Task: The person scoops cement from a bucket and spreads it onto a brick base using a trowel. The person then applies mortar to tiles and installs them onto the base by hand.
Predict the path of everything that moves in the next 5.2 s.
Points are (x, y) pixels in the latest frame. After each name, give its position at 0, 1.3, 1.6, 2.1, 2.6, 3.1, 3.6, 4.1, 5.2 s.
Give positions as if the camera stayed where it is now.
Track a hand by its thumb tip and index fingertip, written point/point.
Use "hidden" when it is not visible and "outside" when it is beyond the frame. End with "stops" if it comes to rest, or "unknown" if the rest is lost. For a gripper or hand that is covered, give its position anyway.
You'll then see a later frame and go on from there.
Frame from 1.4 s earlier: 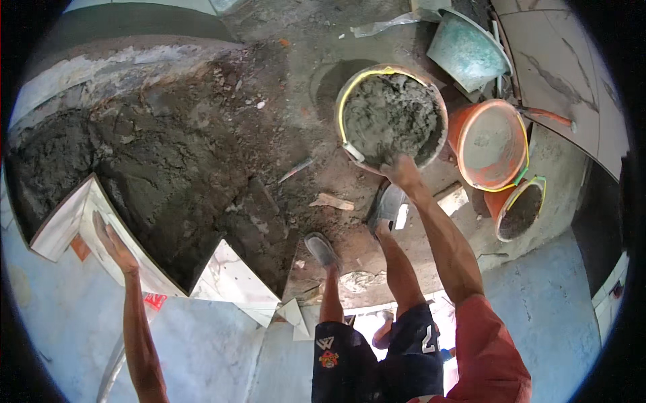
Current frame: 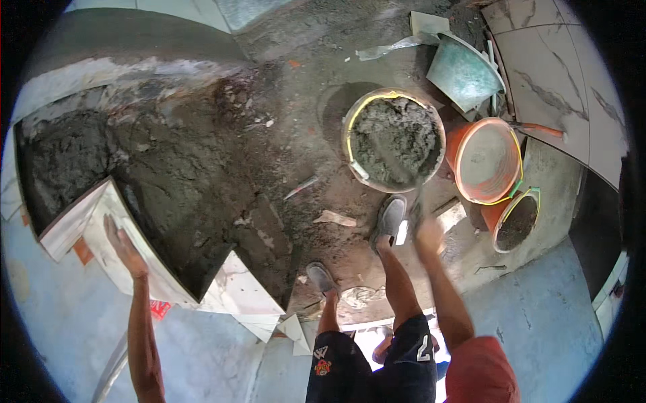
steel trowel with wooden handle: (418, 196) (278, 129) (260, 220) (395, 152) (398, 180) (440, 163) (175, 173) (420, 144) (206, 134)
left hand: (118, 233)/(108, 218) (135, 229)/(124, 213) (126, 232)/(116, 217) (121, 230)/(111, 215) (121, 230)/(109, 217) (136, 229)/(111, 214) (150, 226)/(120, 210) (135, 228)/(114, 212) (157, 239)/(123, 201)
right hand: (405, 220)/(412, 208) (294, 144)/(294, 143) (248, 254)/(256, 232) (412, 177)/(414, 173) (397, 191)/(397, 185) (425, 203)/(425, 195) (196, 223)/(199, 207) (429, 172)/(430, 172) (213, 184)/(221, 171)

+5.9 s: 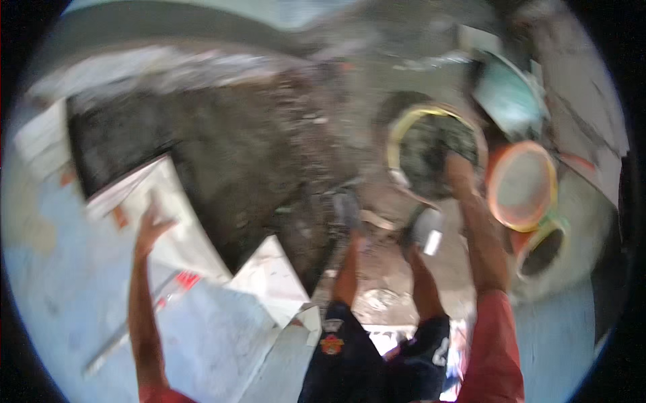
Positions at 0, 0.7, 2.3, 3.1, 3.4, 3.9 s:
steel trowel with wooden handle: (442, 153) (445, 147) (443, 179) (341, 188) (298, 282) (444, 149)
left hand: (179, 222)/(160, 189) (177, 202)/(155, 186) (178, 206)/(166, 188) (196, 221)/(170, 200) (180, 232)/(162, 210) (185, 228)/(164, 204)
right hand: (453, 172)/(455, 172) (421, 208)/(426, 184) (451, 201)/(447, 201) (300, 224)/(314, 219) (289, 319)/(296, 304) (446, 167)/(448, 162)

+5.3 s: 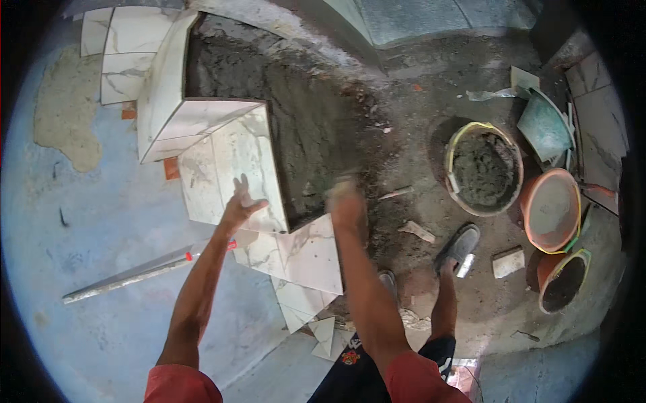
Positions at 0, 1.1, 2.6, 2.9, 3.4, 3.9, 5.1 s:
steel trowel with wooden handle: (345, 161) (486, 189) (499, 187) (473, 195) (497, 204) (435, 228) (315, 201)
left hand: (267, 204)/(241, 175) (255, 208)/(238, 180) (257, 229)/(243, 185) (260, 230)/(241, 186) (269, 226)/(249, 187) (270, 235)/(261, 205) (273, 217)/(253, 171)
right hand: (337, 193)/(345, 191) (482, 200)/(485, 204) (500, 210)/(501, 213) (469, 203)/(475, 203) (490, 238)/(486, 235) (409, 275)/(414, 264) (311, 235)/(320, 227)

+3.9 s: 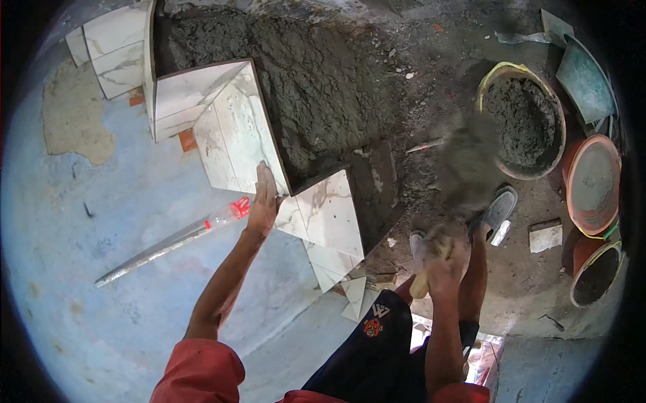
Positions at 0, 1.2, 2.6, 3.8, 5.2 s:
steel trowel with wooden handle: (461, 191) (327, 158) (525, 184) (464, 172) (527, 159)
left hand: (284, 197)/(269, 168) (283, 179)/(259, 133) (256, 165)/(239, 137) (295, 200)/(264, 155) (273, 198)/(264, 157)
right hand: (428, 246)/(435, 233) (323, 196)/(335, 187) (518, 218)/(523, 218) (444, 215)/(444, 199) (530, 185)/(537, 177)

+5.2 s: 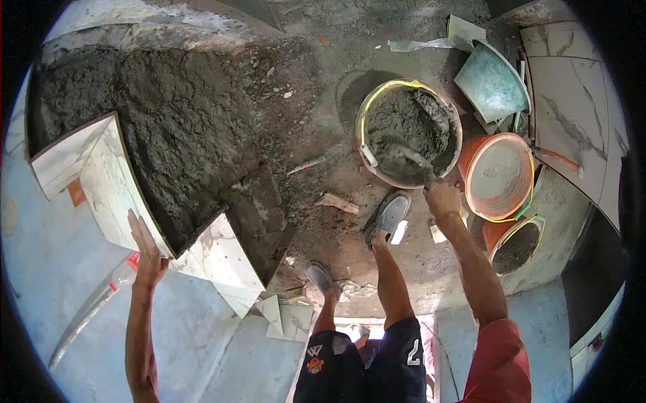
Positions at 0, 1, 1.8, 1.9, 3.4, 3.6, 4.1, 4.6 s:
steel trowel with wooden handle: (417, 161) (421, 176) (401, 195) (427, 185) (343, 192) (241, 248) (410, 267) (436, 254)
small gray and red pen-like tool: (306, 165) (306, 165) (306, 165) (306, 165) (306, 165) (306, 165) (306, 165) (323, 170)
left hand: (161, 253)/(141, 218) (172, 244)/(145, 210) (167, 249)/(135, 215) (170, 248)/(139, 214) (173, 242)/(139, 209) (166, 244)/(134, 213) (319, 223)/(316, 210) (321, 169)/(318, 167)
right hand: (423, 186)/(429, 177) (415, 205)/(412, 201) (392, 235)/(395, 233) (414, 217)/(417, 217) (318, 226)/(323, 227) (243, 276)/(249, 270) (387, 296)/(393, 292) (414, 279)/(416, 282)

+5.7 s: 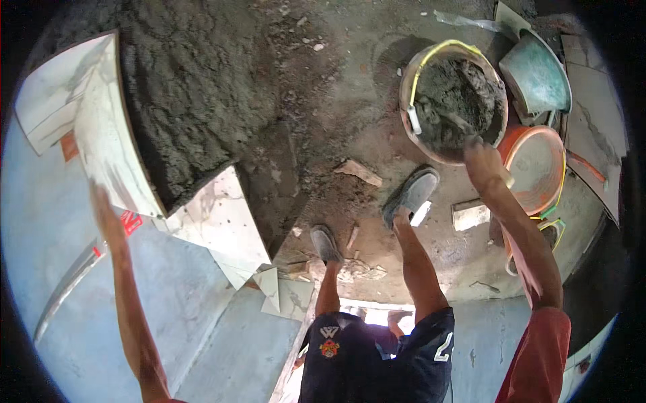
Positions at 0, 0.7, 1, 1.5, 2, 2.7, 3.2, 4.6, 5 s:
steel trowel with wooden handle: (454, 123) (447, 139) (461, 148) (391, 159) (399, 210) (443, 135) (444, 169) (454, 126) (442, 134)
left hand: (101, 188)/(93, 178) (101, 159)/(96, 148) (104, 152)/(98, 144) (91, 149)/(90, 136) (92, 154)/(86, 145) (106, 156)/(99, 143) (101, 149)/(96, 138) (100, 156)/(93, 145) (98, 157)/(93, 145)
right hand: (470, 149)/(472, 149) (445, 153)/(447, 154) (456, 167)/(454, 167) (367, 181)/(377, 180) (382, 233)/(394, 214) (439, 144)/(438, 149) (433, 201)/(433, 189) (465, 149)/(468, 144) (439, 147)/(441, 148)

